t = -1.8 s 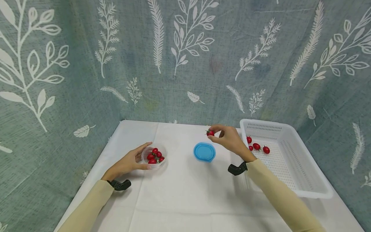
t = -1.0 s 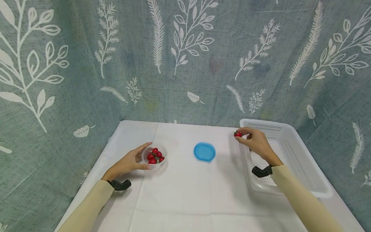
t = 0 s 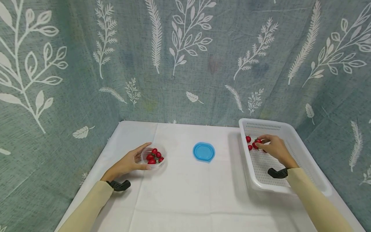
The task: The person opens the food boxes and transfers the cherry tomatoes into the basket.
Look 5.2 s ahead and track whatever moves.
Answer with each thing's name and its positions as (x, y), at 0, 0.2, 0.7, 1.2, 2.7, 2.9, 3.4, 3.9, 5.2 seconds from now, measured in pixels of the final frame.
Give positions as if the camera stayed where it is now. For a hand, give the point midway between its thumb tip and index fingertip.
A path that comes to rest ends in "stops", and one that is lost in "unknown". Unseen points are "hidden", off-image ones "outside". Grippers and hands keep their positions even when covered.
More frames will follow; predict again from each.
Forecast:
red cherry tomato: (258, 142) (262, 144) (263, 149) (261, 152) stops
right hand: (249, 142) (252, 144) (254, 150) (255, 150) (205, 139) (195, 141) (170, 147) (153, 157) (146, 155)

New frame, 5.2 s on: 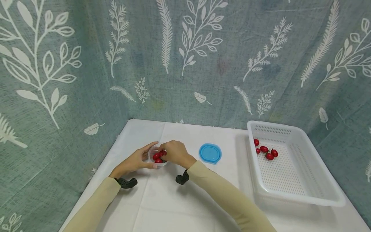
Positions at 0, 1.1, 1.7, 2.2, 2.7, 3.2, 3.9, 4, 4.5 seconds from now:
small red cherry tomato: (162, 153) (163, 153) (165, 152) (170, 147) (183, 141) (200, 139) (224, 135) (229, 135) (250, 138)
right hand: (153, 153) (155, 155) (157, 154) (162, 149) (174, 143) (192, 140) (215, 136) (219, 136) (239, 139)

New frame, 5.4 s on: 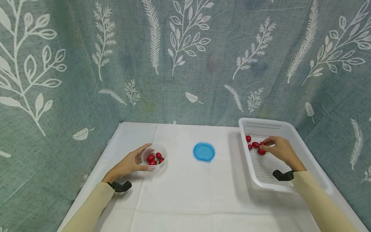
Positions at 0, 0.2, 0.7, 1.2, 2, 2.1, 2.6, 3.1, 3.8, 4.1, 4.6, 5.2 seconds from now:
small red cherry tomato: (264, 144) (268, 146) (270, 150) (266, 164) stops
right hand: (253, 146) (257, 148) (260, 152) (256, 147) (223, 134) (217, 134) (194, 142) (172, 147) (151, 156) (150, 159) (147, 163) (143, 162)

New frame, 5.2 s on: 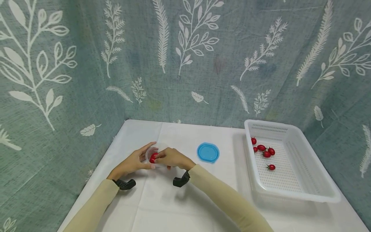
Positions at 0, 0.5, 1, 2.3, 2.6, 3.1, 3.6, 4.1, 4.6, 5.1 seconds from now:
oblong red cherry tomato: hidden hidden (158, 159) (161, 159) (165, 156) (175, 148) (189, 143) (204, 140) (220, 137) (236, 136)
right hand: (148, 160) (147, 161) (149, 160) (154, 160) (157, 157) (167, 150) (181, 145) (196, 141) (211, 139) (227, 138)

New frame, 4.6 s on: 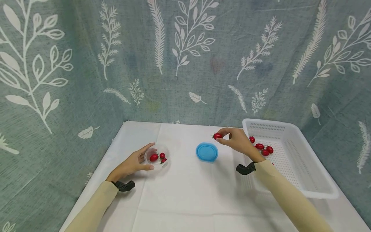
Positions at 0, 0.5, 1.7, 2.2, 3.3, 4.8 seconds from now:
oblong red cherry tomato: (218, 137) (234, 135) (261, 144) (263, 151) (260, 172) (260, 172)
right hand: (209, 138) (225, 138) (251, 144) (255, 152) (254, 147) (190, 144)

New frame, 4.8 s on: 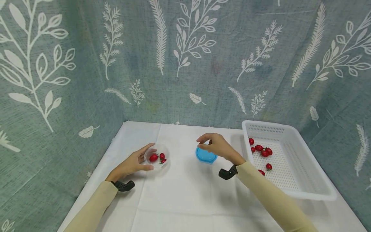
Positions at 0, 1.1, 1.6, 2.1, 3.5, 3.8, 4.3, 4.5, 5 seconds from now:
plump red cherry tomato: (154, 158) (154, 158) (154, 158) (154, 158) (152, 160) (155, 159) (160, 154) (163, 153) (171, 148)
right hand: (190, 144) (154, 156) (149, 160) (147, 158) (144, 162) (147, 160) (152, 156) (155, 154) (163, 149)

